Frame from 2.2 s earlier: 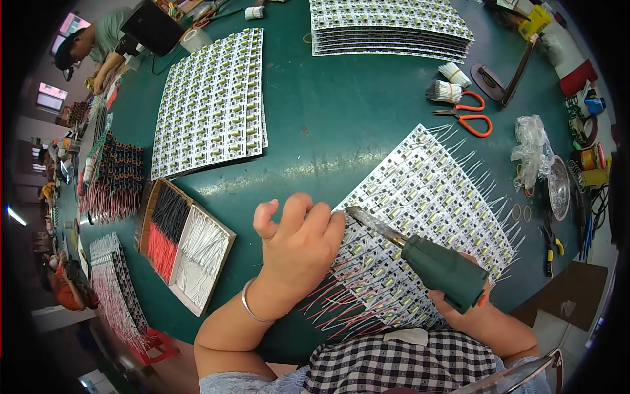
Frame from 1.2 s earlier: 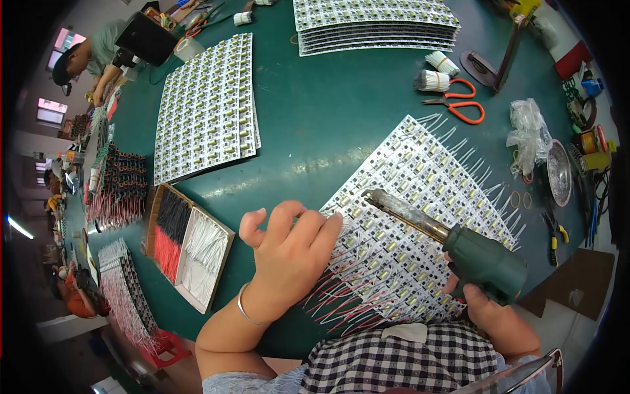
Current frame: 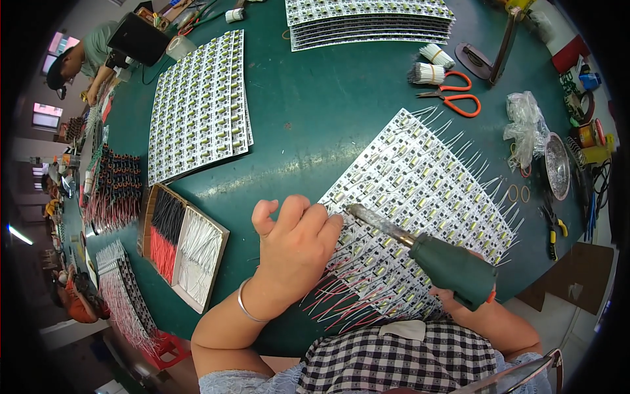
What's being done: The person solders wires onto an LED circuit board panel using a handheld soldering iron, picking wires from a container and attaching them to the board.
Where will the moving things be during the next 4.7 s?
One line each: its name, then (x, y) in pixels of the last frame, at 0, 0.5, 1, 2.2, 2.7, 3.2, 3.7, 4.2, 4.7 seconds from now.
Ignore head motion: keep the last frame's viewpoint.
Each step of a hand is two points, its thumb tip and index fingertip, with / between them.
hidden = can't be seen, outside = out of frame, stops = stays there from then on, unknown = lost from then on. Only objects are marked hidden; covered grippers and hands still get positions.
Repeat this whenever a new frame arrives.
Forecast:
green soldering gun: (439, 261) (461, 264) (445, 270) (461, 282) (454, 284) (451, 283) (477, 280) (460, 296) (454, 294)
bunch of white wires: hidden hidden hidden (290, 235) (301, 233) (303, 232) (288, 243) (307, 249) (308, 246)
left hand: (326, 229)/(332, 222) (329, 236)/(341, 228) (334, 239)/(342, 231) (341, 247)/(353, 236) (346, 250)/(359, 241) (347, 250)/(356, 244) (346, 257)/(354, 251) (359, 264)/(370, 253) (360, 262)/(371, 254)
right hand: (439, 287)/(432, 261) (450, 290)/(445, 256) (444, 293)/(435, 276) (453, 304)/(448, 279) (451, 304)/(447, 282) (447, 308)/(443, 286) (462, 306)/(457, 286) (458, 308)/(449, 293) (452, 314)/(447, 298)

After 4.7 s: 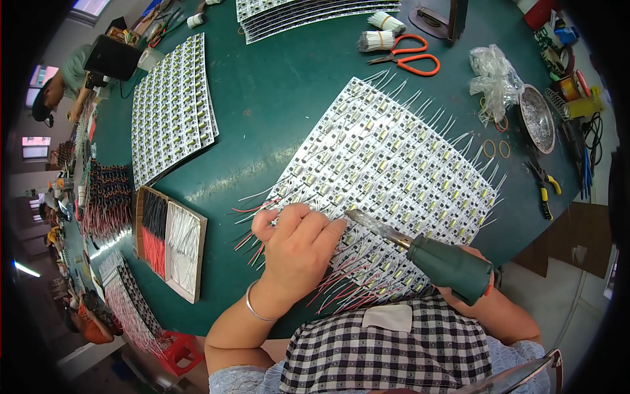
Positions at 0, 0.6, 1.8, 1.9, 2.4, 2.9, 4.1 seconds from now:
green soldering gun: (437, 261) (435, 263) (458, 274) (455, 271) (447, 271) (467, 272) (473, 283)
bunch of white wires: (275, 222) (275, 219) (284, 235) (285, 234) (287, 232) (286, 232) (299, 237)
left hand: (328, 234)/(339, 225) (328, 234)/(338, 225) (342, 241)/(351, 234) (342, 241)/(351, 234) (340, 240)/(349, 233) (341, 241)/(349, 235) (353, 249)/(362, 242)
right hand: (438, 282)/(429, 265) (433, 289)/(432, 261) (455, 285)/(449, 270) (445, 293)/(443, 271) (441, 295)/(442, 266) (454, 292)/(452, 266) (450, 296)/(447, 280)

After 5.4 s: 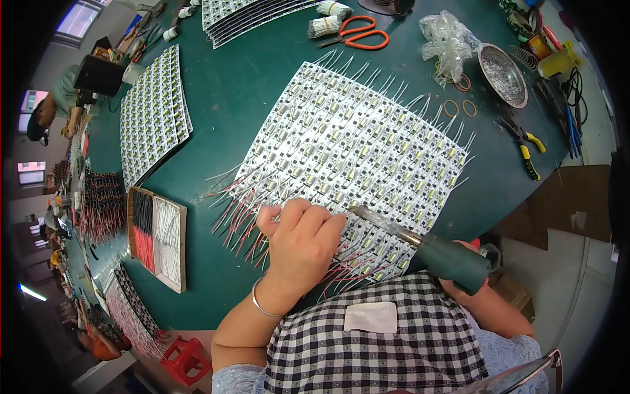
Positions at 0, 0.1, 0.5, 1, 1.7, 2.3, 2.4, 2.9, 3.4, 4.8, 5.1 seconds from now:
green soldering gun: (444, 258) (452, 259) (465, 262) (449, 265) (461, 266) (459, 274) (457, 274) (446, 277) (477, 258) (481, 267) (474, 283)
bunch of white wires: (277, 218) (277, 218) (278, 229) (290, 226) (289, 225) (300, 237) (300, 237) (299, 237) hidden (337, 247) (372, 260)
left hand: (329, 227)/(341, 221) (329, 226)/(339, 221) (336, 236)/(346, 229) (343, 235)/(352, 229) (343, 235)/(352, 231) (353, 244)/(363, 236) (353, 243)/(364, 237) (354, 244)/(366, 237) (360, 247)/(369, 240) (319, 249)/(336, 238) (360, 254)/(376, 243)
right hand: (433, 278)/(429, 257) (436, 272)/(428, 255) (448, 278)/(446, 258) (441, 281)/(435, 264) (449, 282)/(440, 265) (449, 289)/(442, 273) (449, 288)/(442, 272) (438, 285)/(436, 269) (457, 279)/(452, 267) (458, 280)/(457, 262) (457, 294)/(458, 277)

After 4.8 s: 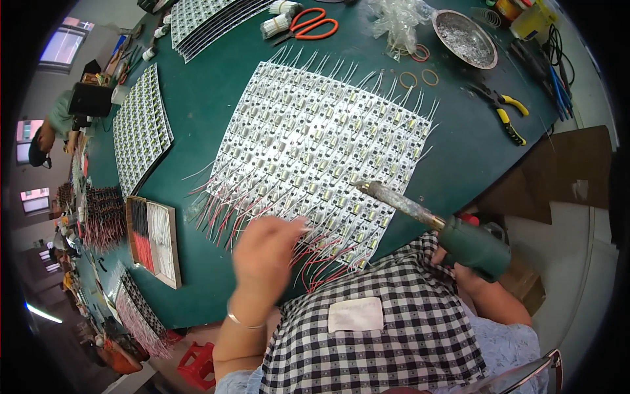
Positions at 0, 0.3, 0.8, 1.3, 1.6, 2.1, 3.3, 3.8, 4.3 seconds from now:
green soldering gun: (466, 243) (458, 261) (444, 261) (449, 263) (451, 261) (467, 271) (448, 269) (465, 266) (468, 268)
bunch of white wires: (303, 230) (340, 241) (344, 243) (344, 243) (344, 243) (359, 242) (359, 243) (359, 243) (357, 238)
left hand: (287, 234)/(300, 221) (329, 236)/(341, 224) (327, 240)/(342, 227) (326, 240)/(341, 227) (327, 240)/(343, 226) (345, 239)/(360, 219) (349, 240)/(357, 229) (349, 241)/(357, 229) (354, 239)/(357, 227)
right hand: (440, 260)/(438, 240) (441, 275)/(439, 256) (431, 276)/(428, 258) (430, 275)/(428, 256) (433, 272)/(430, 256) (445, 279)/(445, 263) (437, 284)/(439, 261) (444, 277)/(446, 254) (448, 280)/(448, 263)

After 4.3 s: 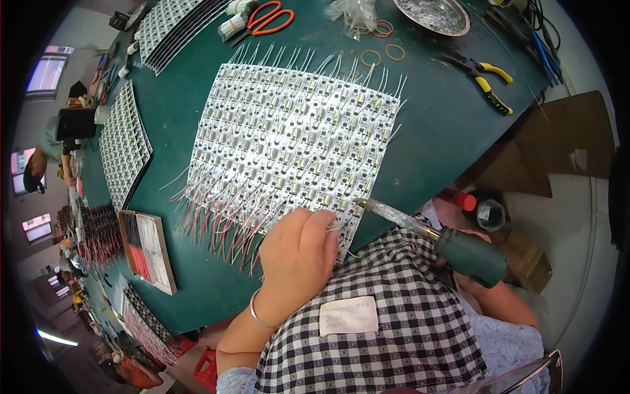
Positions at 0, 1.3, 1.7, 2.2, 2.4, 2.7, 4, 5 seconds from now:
green soldering gun: (462, 251) (458, 155) (447, 139) (444, 143) (442, 143) (435, 142) (310, 192) (331, 54)
bunch of white wires: (333, 230) (156, 218) hidden hidden hidden hidden hidden hidden
bunch of red wires: hidden hidden (146, 245) (142, 247) (142, 247) (140, 252) (292, 243) (168, 206)
left hand: (331, 230)/(330, 218) (154, 221)/(153, 220) (143, 249)/(139, 244) (141, 247)/(139, 251) (142, 249)/(142, 250) (140, 251)/(140, 251) (293, 226)/(306, 218) (169, 203)/(171, 194)
right hand: (441, 265)/(439, 247) (454, 190)/(441, 162) (437, 175)/(427, 149) (440, 180)/(429, 153) (440, 186)/(428, 157) (435, 181)/(428, 149) (322, 235)/(293, 201) (341, 88)/(330, 61)

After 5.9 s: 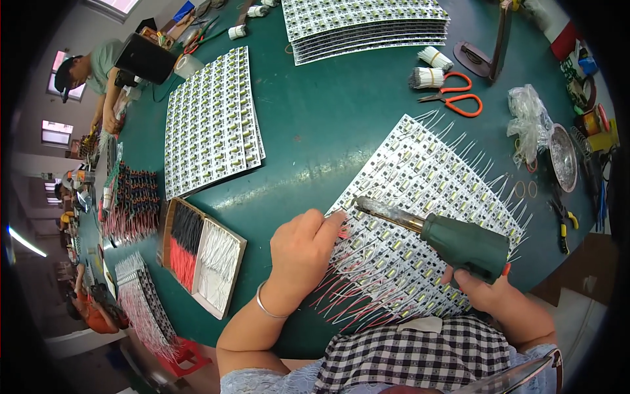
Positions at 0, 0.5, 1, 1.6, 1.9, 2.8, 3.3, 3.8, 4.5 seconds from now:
green soldering gun: (455, 242) (436, 244) (432, 246) (428, 247) (450, 236) (455, 264) (439, 264) (439, 268) (475, 270)
bunch of red wires: (342, 233) (339, 234) (337, 232) (338, 231) (339, 232) (347, 246) (348, 243) (350, 243) (358, 268)
left hand: (325, 233)/(335, 218) (325, 229)/(337, 217) (326, 229)/(337, 218) (325, 228)/(336, 219) (325, 231)/(337, 220) (338, 240)/(348, 228) (336, 240)/(348, 229) (337, 238)/(347, 229) (347, 257)/(358, 245)
right hand: (447, 281)/(445, 259) (436, 279)/(433, 258) (438, 275)/(432, 251) (431, 280)/(429, 248) (440, 276)/(439, 254) (453, 288)/(446, 271) (441, 294)/(436, 273) (437, 300)/(439, 263) (463, 298)/(457, 278)

